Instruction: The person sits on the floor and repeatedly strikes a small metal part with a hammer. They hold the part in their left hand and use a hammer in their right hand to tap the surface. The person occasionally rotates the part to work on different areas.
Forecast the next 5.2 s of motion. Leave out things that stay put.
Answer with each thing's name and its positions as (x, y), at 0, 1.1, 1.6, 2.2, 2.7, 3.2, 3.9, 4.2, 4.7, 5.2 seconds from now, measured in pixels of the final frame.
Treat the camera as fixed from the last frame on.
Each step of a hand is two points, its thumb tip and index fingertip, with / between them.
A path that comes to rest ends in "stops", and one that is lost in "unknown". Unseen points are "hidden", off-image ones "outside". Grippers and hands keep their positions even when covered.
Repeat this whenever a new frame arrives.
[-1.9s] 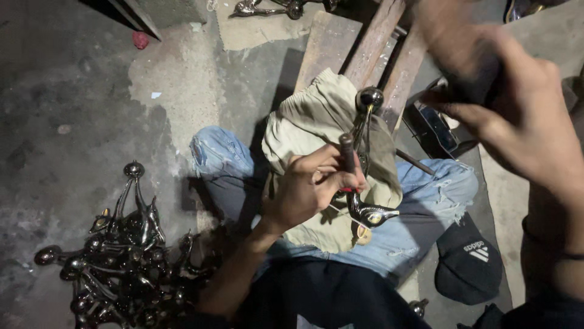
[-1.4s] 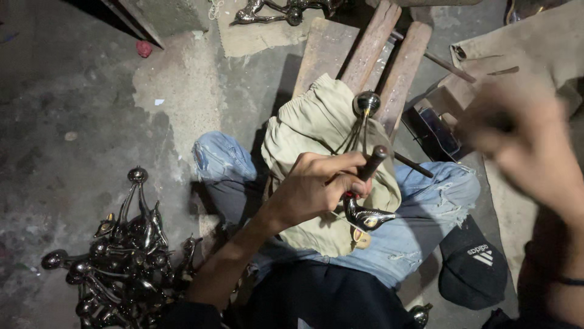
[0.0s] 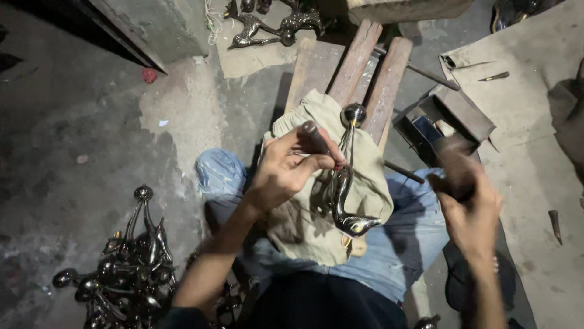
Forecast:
wooden striking stick: (456, 172) (427, 103) (423, 78) (415, 118) (436, 102) (449, 134) (481, 146) (451, 65) (401, 72) (422, 81)
metal chisel with red band: (324, 146) (368, 132) (361, 133) (363, 137) (366, 140) (372, 145) (350, 132) (352, 132) (345, 133) (352, 140)
left hand: (329, 162)/(333, 159) (371, 146)/(369, 124) (364, 146)/(365, 124) (363, 152)/(366, 135) (362, 150)/(363, 128) (368, 159)/(374, 143) (355, 145)/(355, 135) (355, 142)/(357, 134) (352, 147)/(351, 134) (359, 151)/(355, 132)
right hand: (439, 188)/(457, 155) (408, 128)/(412, 89) (412, 103)/(419, 62) (411, 143)/(407, 107) (416, 130)/(423, 97) (423, 144)/(436, 119) (452, 151)/(461, 149) (419, 106)/(435, 65) (405, 99)/(389, 52) (437, 102)/(423, 47)

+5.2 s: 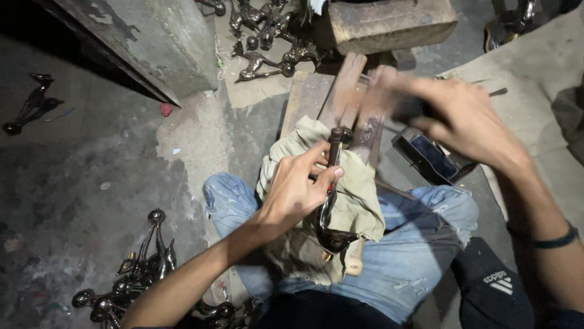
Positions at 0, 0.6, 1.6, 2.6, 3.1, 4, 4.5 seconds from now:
wooden striking stick: (397, 104) (389, 119) (418, 138) (439, 170) (420, 102) (393, 115) (394, 131)
metal chisel with red band: (333, 160) (338, 158) (355, 159) (343, 146) (342, 154) (331, 162) (333, 164)
left hand: (339, 170)/(336, 153) (341, 169)/(340, 153) (350, 173)/(357, 147) (346, 163)/(353, 144) (343, 168)/(349, 156) (329, 169)/(331, 152) (333, 170)/(335, 153)
right hand: (414, 122)/(393, 75) (404, 133)/(386, 90) (400, 164)/(408, 126) (412, 188)/(423, 163) (393, 135)/(407, 103) (407, 135)/(382, 90) (413, 144)/(403, 98)

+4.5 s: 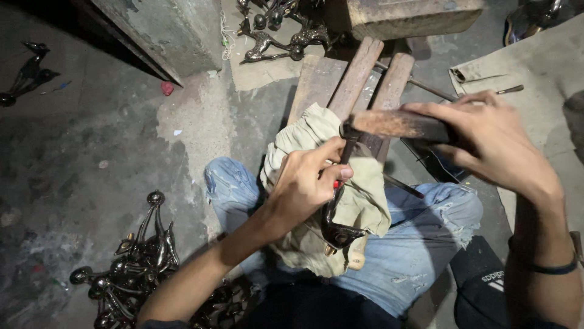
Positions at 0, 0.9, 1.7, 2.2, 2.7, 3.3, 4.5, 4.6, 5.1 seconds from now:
wooden striking stick: (411, 126) (459, 138) (444, 152) (428, 93) (425, 56) (435, 125) (430, 175) (461, 164) (461, 102)
metal chisel with red band: (345, 157) (372, 163) (351, 153) (350, 153) (338, 156) (346, 165) (372, 168) (354, 154) (338, 160)
left hand: (345, 164)/(348, 147) (363, 178)/(376, 148) (353, 170)/(360, 153) (347, 165)/(355, 141) (338, 167)/(336, 158) (349, 171)/(348, 152) (360, 183)/(376, 162) (352, 173)/(363, 149) (338, 171)/(342, 159)
right hand: (429, 141)/(424, 91) (424, 169)/(442, 129) (415, 169)/(427, 150) (400, 135)/(405, 87) (427, 106)/(428, 46) (435, 155)/(420, 105) (414, 191)/(432, 162) (423, 181)/(445, 154) (445, 139)/(453, 99)

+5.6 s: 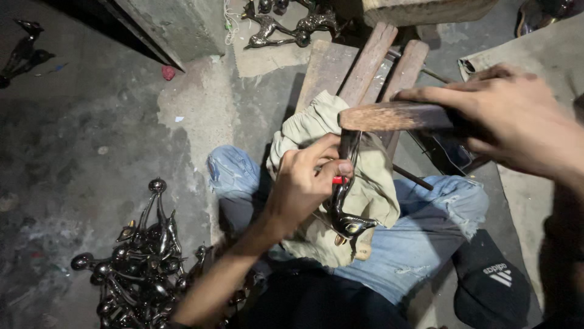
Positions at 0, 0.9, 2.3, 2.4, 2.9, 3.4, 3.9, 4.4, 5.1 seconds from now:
wooden striking stick: (411, 117) (517, 118) (457, 157) (457, 151) (460, 90) (455, 57) (406, 169) (411, 209) (418, 211)
metal chisel with red band: (345, 154) (358, 169) (338, 148) (336, 156) (346, 156) (334, 164) (333, 176) (312, 165) (263, 170)
left hand: (346, 166)/(340, 154) (355, 175)/(354, 163) (341, 163)/(350, 146) (338, 169)/(345, 159) (337, 167)/(347, 159) (334, 174)/(335, 167) (352, 179)/(350, 173) (329, 173)/(334, 165) (281, 175)/(273, 150)
right hand: (458, 131)/(423, 85) (467, 164)/(462, 113) (426, 180)/(448, 158) (424, 171)/(445, 147) (431, 147)/(431, 102) (437, 132)/(407, 80) (376, 202)/(386, 165) (378, 216)/(383, 202) (385, 215)/(391, 199)

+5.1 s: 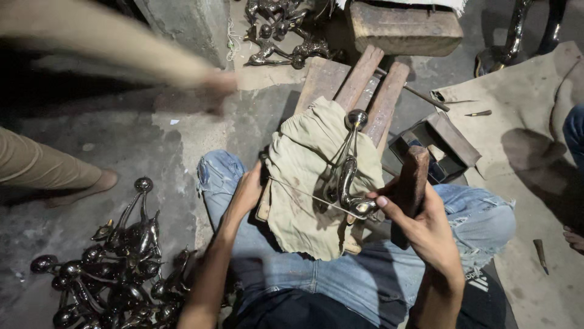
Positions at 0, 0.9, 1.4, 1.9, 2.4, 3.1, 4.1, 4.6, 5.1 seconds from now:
wooden striking stick: (410, 194) (401, 189) (402, 189) (421, 194) (463, 211) (463, 167) (435, 181) (464, 171) (471, 133)
metal chisel with red band: (261, 164) (262, 161) (266, 136) (232, 123) (358, 147) (386, 153) (390, 161) (359, 151) (365, 154)
left hand: (278, 169)/(272, 146) (292, 153)/(292, 136) (267, 135)/(269, 100) (243, 124)/(238, 115) (360, 165)/(367, 144) (375, 160)/(397, 136) (377, 171)/(400, 151) (360, 172)/(357, 155) (363, 173)/(353, 165)
right hand: (380, 198)/(385, 185) (372, 198)/(382, 172) (371, 200)/(384, 174) (391, 200)/(402, 186) (436, 204)/(470, 202) (431, 174)/(447, 164) (411, 195)/(429, 175) (429, 175)/(453, 156) (444, 153)/(469, 103)

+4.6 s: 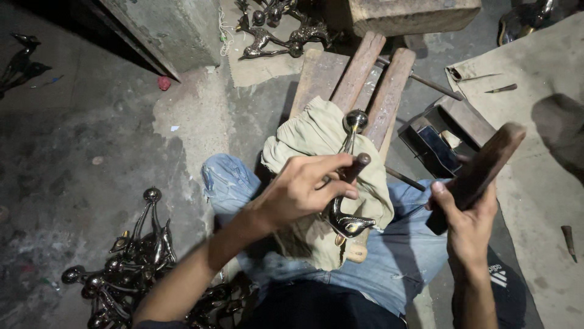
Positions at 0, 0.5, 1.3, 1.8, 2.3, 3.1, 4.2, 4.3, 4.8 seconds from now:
wooden striking stick: (474, 178) (480, 145) (443, 159) (468, 137) (429, 127) (400, 140) (433, 170) (464, 160) (433, 179)
metal chisel with red band: (352, 172) (360, 173) (371, 171) (349, 169) (352, 169) (329, 177) (378, 175) (379, 177) (358, 160)
left hand: (355, 195)/(351, 177) (358, 194)/(347, 186) (350, 179)/(377, 161) (340, 177)/(353, 154) (343, 177)/(347, 164) (337, 190)/(329, 186) (366, 189)/(381, 167) (368, 187)/(387, 166) (362, 183)/(374, 149)
right hand: (436, 184)/(463, 160) (449, 167)/(477, 111) (456, 186)/(457, 134) (431, 166)/(446, 133) (427, 153)/(427, 103) (439, 136)/(395, 111) (423, 183)/(436, 143) (427, 174)/(452, 136) (416, 196)/(433, 167)

